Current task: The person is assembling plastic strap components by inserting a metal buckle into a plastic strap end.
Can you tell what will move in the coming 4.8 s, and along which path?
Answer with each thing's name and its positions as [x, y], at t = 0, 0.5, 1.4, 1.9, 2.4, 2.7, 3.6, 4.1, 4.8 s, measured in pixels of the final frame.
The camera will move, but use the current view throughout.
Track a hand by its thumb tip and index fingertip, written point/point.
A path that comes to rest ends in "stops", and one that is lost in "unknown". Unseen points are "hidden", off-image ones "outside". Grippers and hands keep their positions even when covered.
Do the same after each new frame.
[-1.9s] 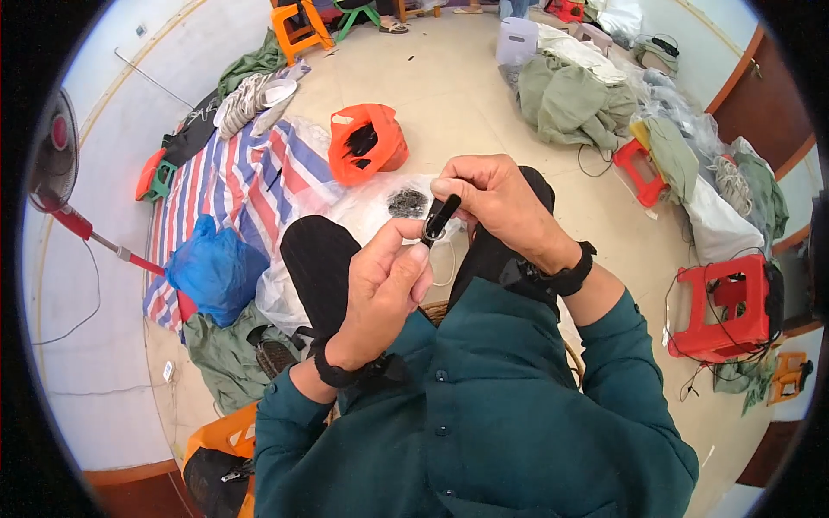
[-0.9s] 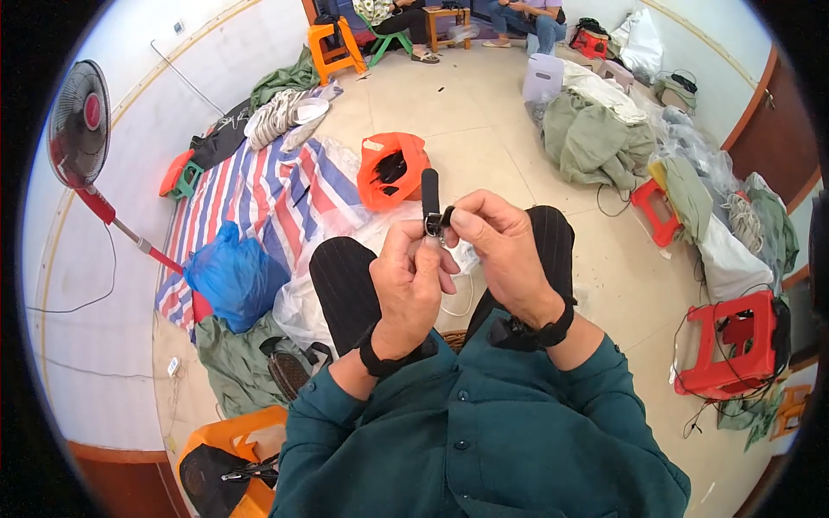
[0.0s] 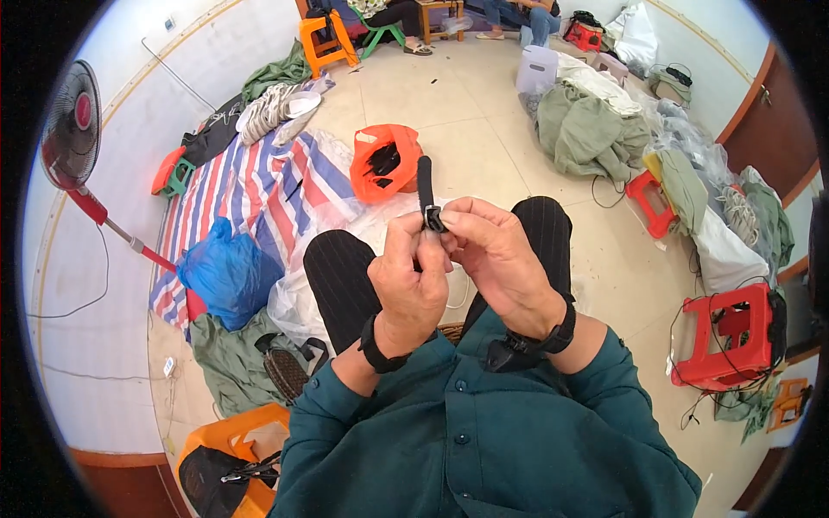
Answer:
black strap with buckle: [430, 207] [428, 230] [456, 245] [336, 223] [285, 291] [308, 351] hidden hidden hidden
bunch of black straps: hidden hidden hidden hidden [330, 300] [330, 300] [338, 285] [321, 267] [407, 183]
left hand: [430, 232]/[432, 222] [432, 254]/[435, 238] [450, 273]/[459, 264] [339, 240]/[350, 236] [292, 304]/[293, 310] [307, 352]/[308, 357] [351, 306]/[346, 308] [331, 285]/[332, 284] [423, 203]/[430, 197]
right hand: [453, 214]/[443, 217] [450, 218]/[433, 217] [462, 225]/[463, 225] [475, 226]/[465, 228] [540, 219]/[537, 203] [553, 215]/[550, 198] [562, 217]/[563, 205] [536, 226]/[534, 208] [432, 235]/[417, 226]

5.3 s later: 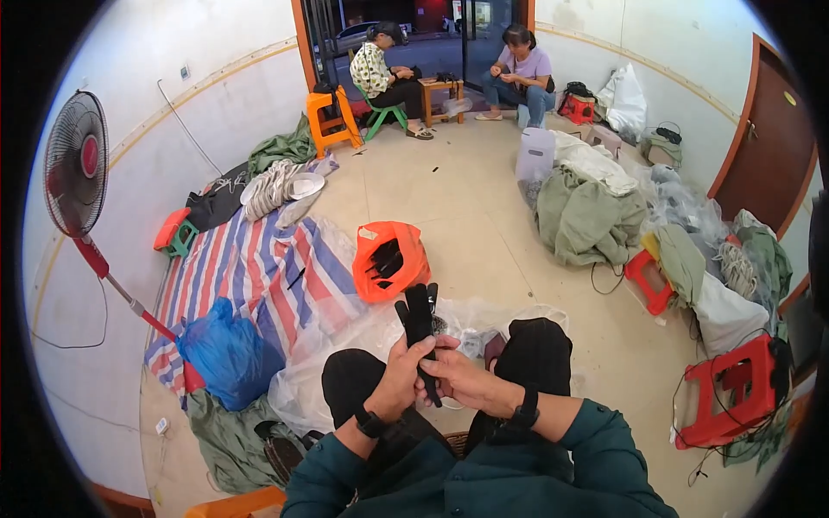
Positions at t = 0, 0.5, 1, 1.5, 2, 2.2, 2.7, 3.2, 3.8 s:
bunch of black straps: [421, 334] [446, 200] [446, 185] [419, 316] [436, 357] [424, 205] [418, 247] [425, 342] [435, 333]
left hand: [428, 338]/[436, 339] [360, 363]/[358, 346] [352, 373]/[349, 360] [348, 377]/[344, 362] [352, 382]/[348, 364] stops
right hand: [421, 357]/[414, 365] [442, 215]/[438, 222] [441, 200]/[440, 205] [421, 319]/[424, 324] [431, 355]/[434, 360] [414, 208]/[413, 215] [412, 246]/[411, 250] [423, 338]/[427, 341] [429, 329]/[430, 330]

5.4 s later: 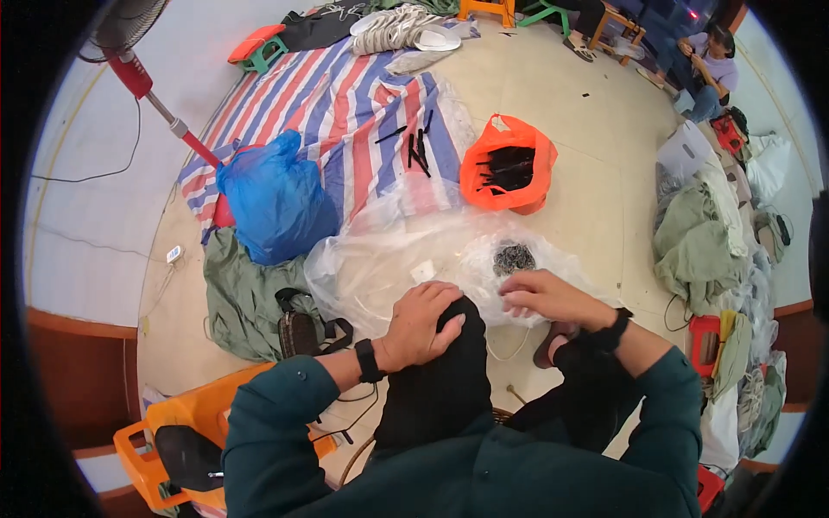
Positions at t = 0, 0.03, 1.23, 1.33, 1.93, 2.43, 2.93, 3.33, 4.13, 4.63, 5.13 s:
black plastic strap: [391, 133] [391, 133] [391, 133] [391, 133] [388, 136] [384, 140] [404, 142] [425, 135] [484, 209] [510, 316] [474, 283]
left hand: [457, 319]/[458, 295] [456, 318]/[457, 294] [368, 157]/[370, 148] [370, 154]/[372, 145] [376, 155]/[375, 146] [376, 156]/[375, 155] [399, 162]/[402, 161] [416, 162]/[421, 158] [439, 254]/[453, 246] [477, 351]/[490, 331] [474, 273]/[480, 277]
right hand: [513, 298]/[506, 295] [525, 301]/[518, 294] [635, 295]/[627, 286] [635, 291]/[628, 285] [640, 287]/[637, 288] [639, 285]/[635, 285] [642, 290]/[637, 287] [641, 299]/[637, 292] [598, 284]/[589, 274] [538, 293]/[536, 304] [504, 237]/[495, 260]

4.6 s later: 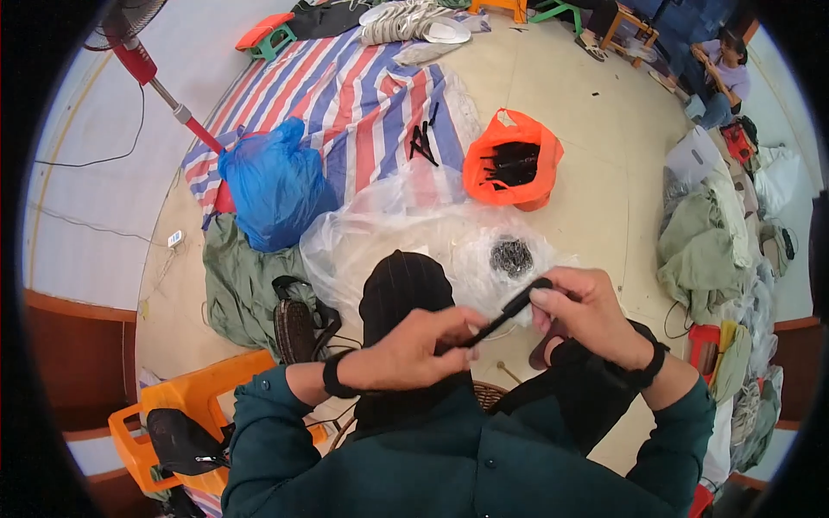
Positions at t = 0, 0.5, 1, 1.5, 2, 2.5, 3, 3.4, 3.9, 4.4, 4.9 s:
black plastic strap: [503, 316] [468, 279] [478, 222] [519, 187] [497, 200] [484, 221] [483, 232] [528, 260] [566, 236] [572, 243] [554, 232]
small metal buckle: hidden hidden hidden hidden hidden hidden [519, 218] [569, 268] [613, 245] [589, 256] [573, 256]
left hand: [467, 350]/[482, 330] [468, 269]/[475, 274] [457, 217]/[466, 222] [462, 225]/[464, 230] [470, 240]/[479, 239] [480, 239]/[488, 237] [485, 227]/[495, 223] [525, 249]/[536, 239] [577, 233]/[582, 236] [583, 246]/[585, 243] [568, 249]/[567, 243]
right hand: [534, 295]/[531, 305] [502, 233]/[491, 257] [528, 273]/[528, 277] [510, 283]/[519, 279] [506, 283]/[512, 285] [510, 260]/[507, 261] [526, 219]/[515, 210] [573, 275]/[565, 255] [623, 245]/[614, 238] [599, 255]/[597, 246] [574, 269]/[576, 247]

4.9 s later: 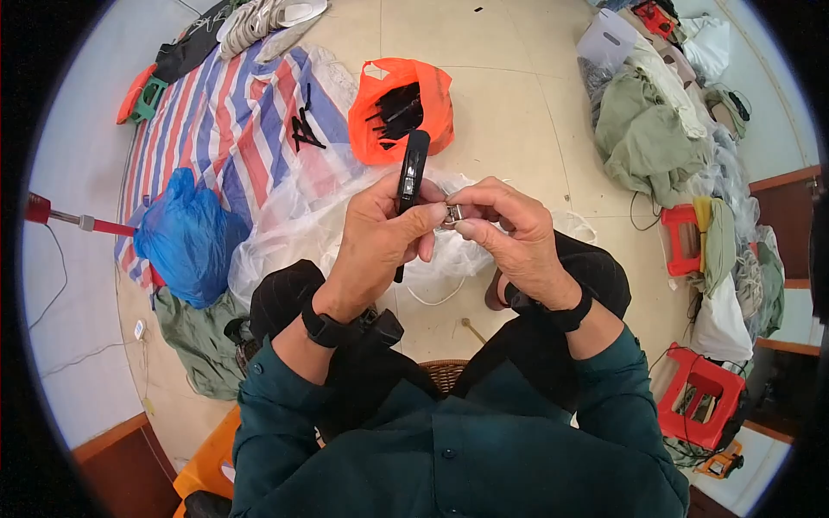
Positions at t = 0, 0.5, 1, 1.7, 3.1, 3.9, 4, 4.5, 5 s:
black plastic strap: [407, 198] [418, 217] [435, 228] [438, 235] [454, 235] [461, 227] [461, 222] [466, 233] [464, 241]
small metal buckle: [453, 214] [475, 202] [485, 191] [470, 200] [476, 216] [480, 208] [480, 204] [482, 216] [477, 227]
left hand: [440, 209]/[440, 200] [418, 201]/[441, 197] [433, 213]/[447, 223] [438, 218]/[451, 228] [366, 219]/[383, 194] [280, 494]/[283, 473] [280, 492]/[282, 472] [296, 425]/[304, 371] [464, 247]/[471, 252]
right hand: [462, 228]/[454, 200] [483, 216]/[476, 191] [499, 196]/[484, 175] [485, 203]/[466, 188] [484, 216]/[473, 210] [487, 213]/[477, 205] [488, 210]/[478, 201] [489, 214]/[475, 208] [490, 230]/[477, 217]

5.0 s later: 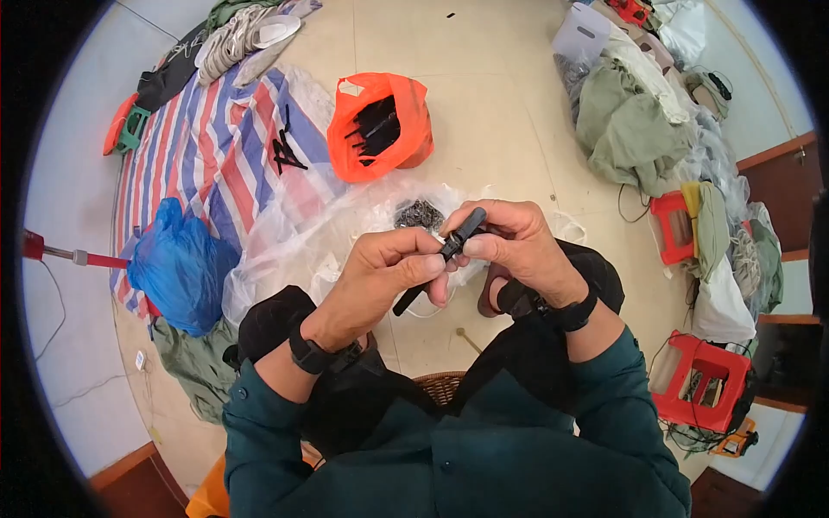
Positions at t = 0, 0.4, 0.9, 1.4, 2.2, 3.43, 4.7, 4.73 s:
black plastic strap: [440, 258] [424, 264] [436, 249] [440, 243] [445, 257] outside hidden hidden
small metal buckle: [452, 242] [432, 253] [427, 249] [422, 245] [438, 259] outside hidden hidden
left hand: [440, 264]/[449, 268] [425, 265]/[433, 271] [418, 251]/[423, 257] [401, 249]/[419, 258] [409, 266]/[417, 271] unknown
right hand: [465, 244]/[451, 232] [443, 256]/[432, 245] [444, 261]/[440, 239] [443, 259]/[432, 235] [441, 276]/[437, 247] unknown

